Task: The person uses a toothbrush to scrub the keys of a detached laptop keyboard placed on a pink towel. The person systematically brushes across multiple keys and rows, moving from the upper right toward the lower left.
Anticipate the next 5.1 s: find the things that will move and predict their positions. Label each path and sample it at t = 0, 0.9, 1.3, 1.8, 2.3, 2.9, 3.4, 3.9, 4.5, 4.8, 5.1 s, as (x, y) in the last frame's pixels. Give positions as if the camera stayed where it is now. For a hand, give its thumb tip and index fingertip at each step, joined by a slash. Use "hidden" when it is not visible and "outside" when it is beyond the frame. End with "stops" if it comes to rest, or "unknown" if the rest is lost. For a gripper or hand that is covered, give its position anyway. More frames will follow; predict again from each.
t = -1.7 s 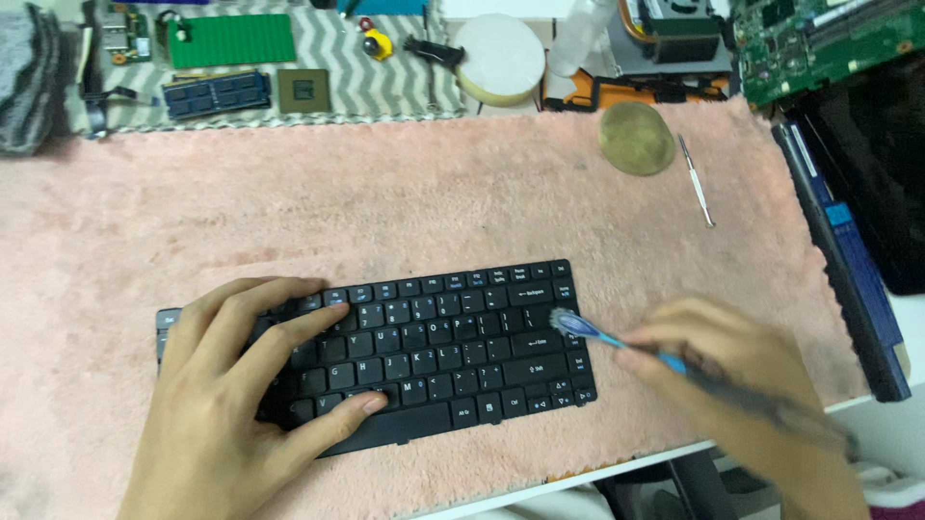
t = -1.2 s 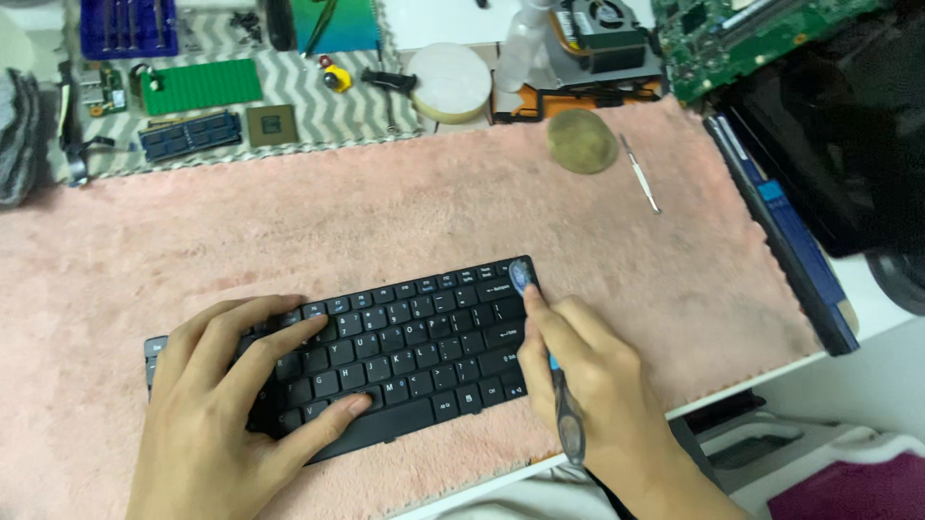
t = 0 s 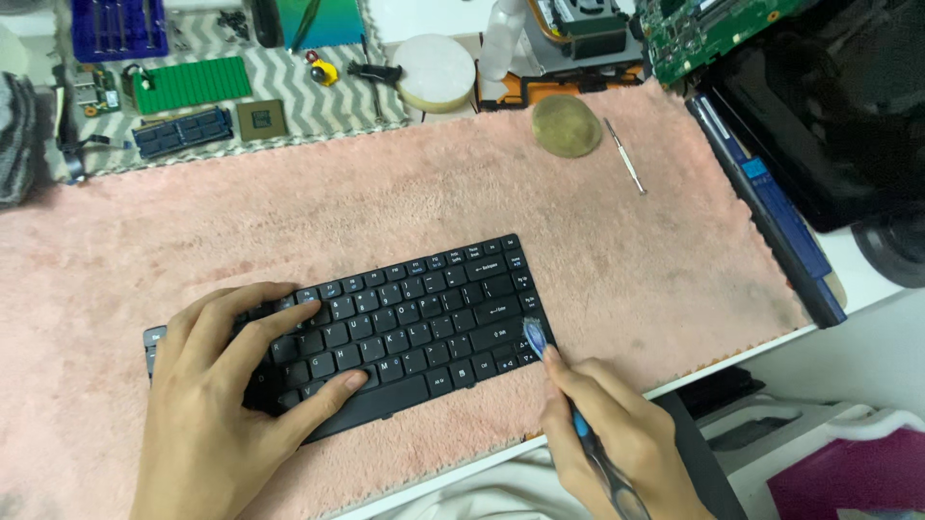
blue and gray toothbrush: (584, 430) (651, 327) (639, 289) (618, 286) (610, 276) (631, 284) (608, 270) (574, 300) (552, 314) (552, 321) (573, 320)
left hand: (352, 376)/(314, 307) (490, 401)/(507, 383) (499, 381)/(509, 374) (494, 388)/(514, 376) (500, 391)/(515, 377) (498, 386)/(510, 372) (493, 392)/(510, 369) (495, 389)/(511, 367) (495, 397)/(510, 373) stops
right hand: (558, 390)/(546, 358) (590, 327)/(570, 316) (589, 309)/(563, 297) (568, 310)/(549, 296) (562, 307)/(541, 293) (584, 316)/(566, 303) (564, 305)/(543, 297) (520, 323)/(505, 311) (496, 331)/(485, 329) (495, 334)/(480, 337) (514, 340)/(502, 340)

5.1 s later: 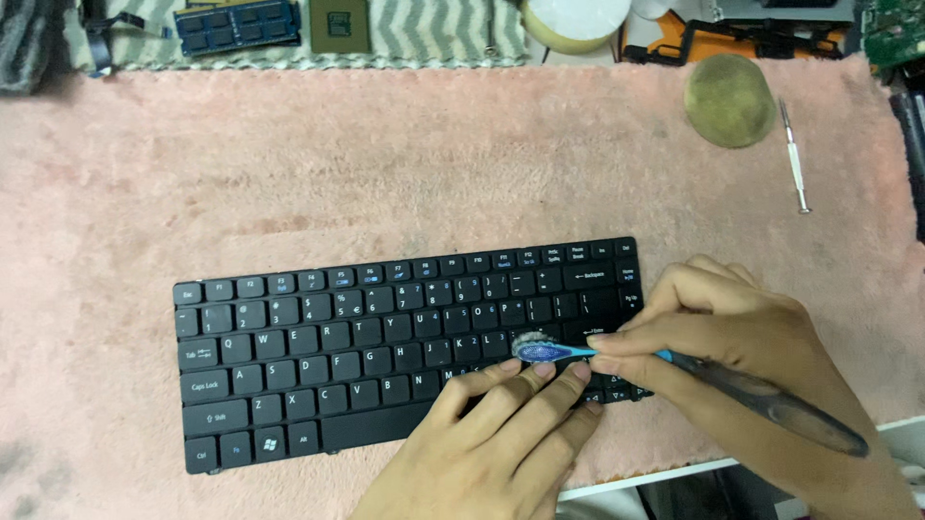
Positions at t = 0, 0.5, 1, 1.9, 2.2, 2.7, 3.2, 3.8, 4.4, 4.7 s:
blue and gray toothbrush: (685, 363) (713, 357) (713, 361) (689, 360) (700, 389) (593, 451) (623, 441) (612, 438) (633, 428) (597, 429)
left hand: (569, 437)/(594, 407) (568, 444)/(593, 411) (565, 446)/(593, 409) (565, 446)/(586, 416) (545, 475)/(576, 450) (501, 517)/(470, 415) (499, 507)/(472, 416) (499, 501)/(472, 414) stops
right hand: (601, 365)/(584, 360) (627, 359)/(616, 351) (632, 361)/(608, 343) (608, 367)/(579, 353) (607, 351)/(584, 322) (519, 393)/(502, 376) (543, 385)/(516, 370) (529, 388)/(509, 368) (543, 375)/(518, 352) (508, 381)/(484, 373)

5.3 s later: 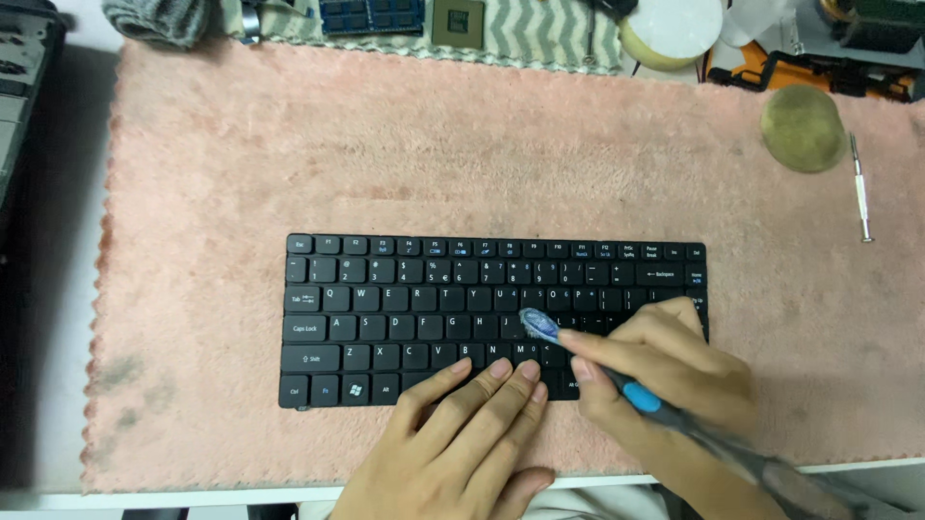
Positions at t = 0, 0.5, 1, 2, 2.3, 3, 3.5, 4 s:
blue and gray toothbrush: (662, 410) (676, 416) (698, 417) (690, 427) (702, 406) (661, 406) (642, 415) (640, 402)
right hand: (575, 356)/(554, 342) (589, 357)/(571, 342) (598, 357)/(580, 352) (589, 378)/(569, 378) (616, 335)/(606, 309) (577, 363)/(563, 338) (552, 368)/(537, 359) (555, 361)/(537, 342)

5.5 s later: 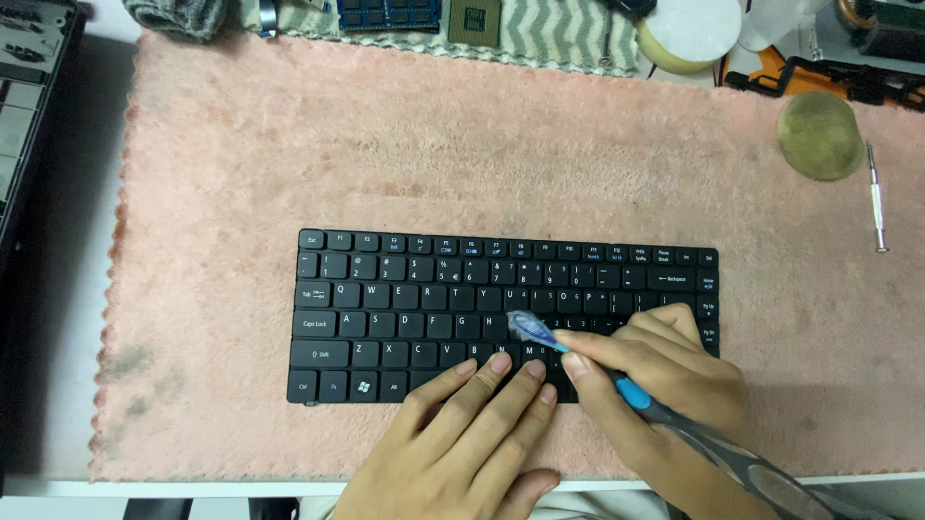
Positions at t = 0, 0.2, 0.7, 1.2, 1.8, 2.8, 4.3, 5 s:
blue and gray toothbrush: (653, 407) (659, 409) (665, 424) (693, 402) (616, 407) (615, 400) (628, 402) (641, 400)
right hand: (570, 356)/(551, 337) (576, 355)/(556, 340) (575, 369)/(565, 363) (607, 341)/(590, 329) (535, 358)/(521, 359) (535, 346)/(523, 344) (535, 359)/(527, 364) (543, 354)/(531, 363)

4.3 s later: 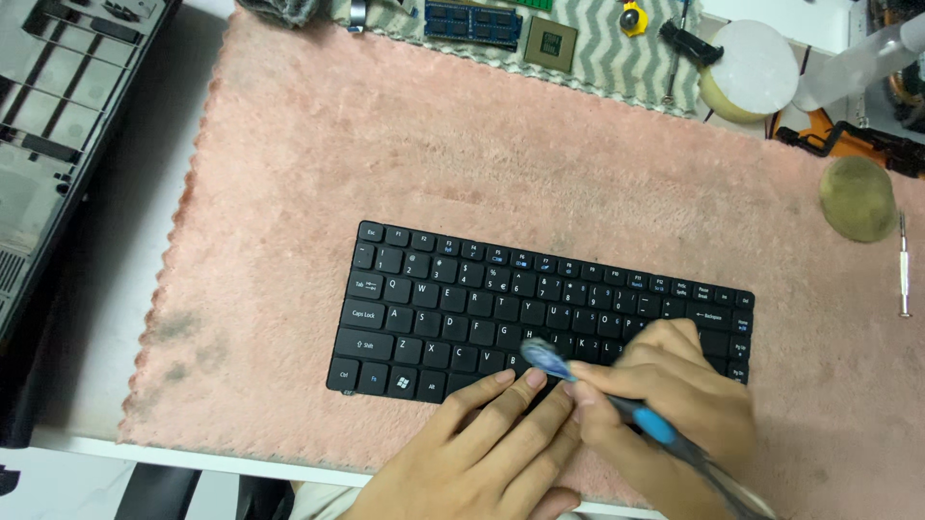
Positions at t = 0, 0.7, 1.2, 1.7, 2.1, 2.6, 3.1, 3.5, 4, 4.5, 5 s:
blue and gray toothbrush: (665, 433) (679, 433) (648, 410) (639, 421) (637, 410) (637, 401) (636, 401) (660, 407) (649, 400) (667, 416) (621, 410)
left hand: (588, 499)/(582, 415) (588, 496)/(583, 412) (580, 499)/(580, 413) (580, 492)/(579, 424) (583, 499)/(583, 421) (396, 399)/(379, 223) (391, 419)/(374, 224) (393, 410)/(378, 247) (391, 348)/(378, 253) (380, 349)/(382, 256) (380, 352)/(381, 254)
right hand: (572, 378)/(564, 382) (581, 375)/(570, 382) (560, 348)/(549, 336) (541, 361)/(533, 365) (548, 352)/(535, 339) (542, 348)/(534, 340) (547, 347)/(535, 340) (560, 351)/(549, 354) (555, 342)/(545, 339) (563, 355)/(553, 355) (527, 362)/(519, 348)

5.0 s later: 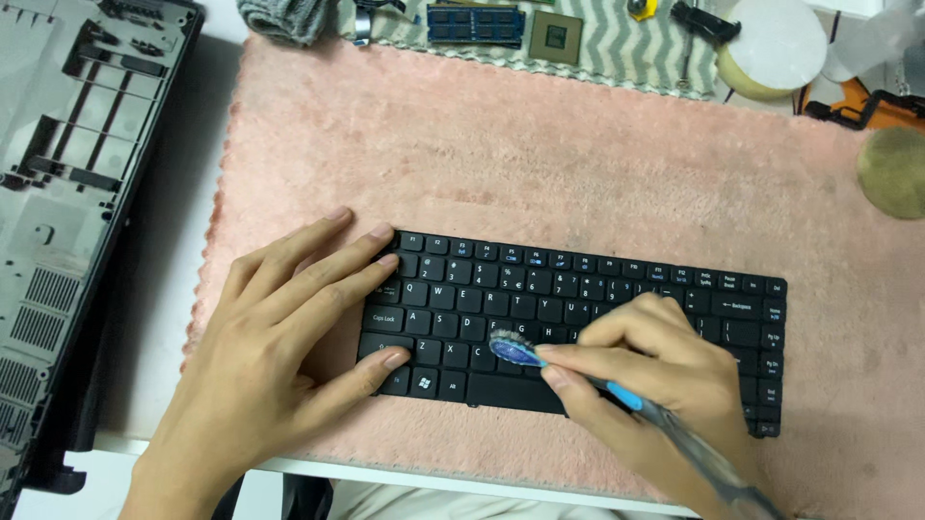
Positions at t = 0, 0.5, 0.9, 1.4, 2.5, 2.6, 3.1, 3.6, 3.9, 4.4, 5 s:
blue and gray toothbrush: (643, 409) (671, 398) (599, 422) (605, 417) (616, 415) (620, 418) (615, 417) (620, 415) (702, 388) (623, 357) (591, 378)
right hand: (546, 362)/(536, 349) (579, 357)/(578, 338) (534, 373)/(520, 348) (542, 365)/(519, 345) (544, 361)/(522, 350) (545, 365)/(522, 350) (540, 366)/(516, 350) (540, 366)/(517, 354) (612, 328)/(619, 294) (539, 339)/(502, 318) (506, 347)/(483, 356)

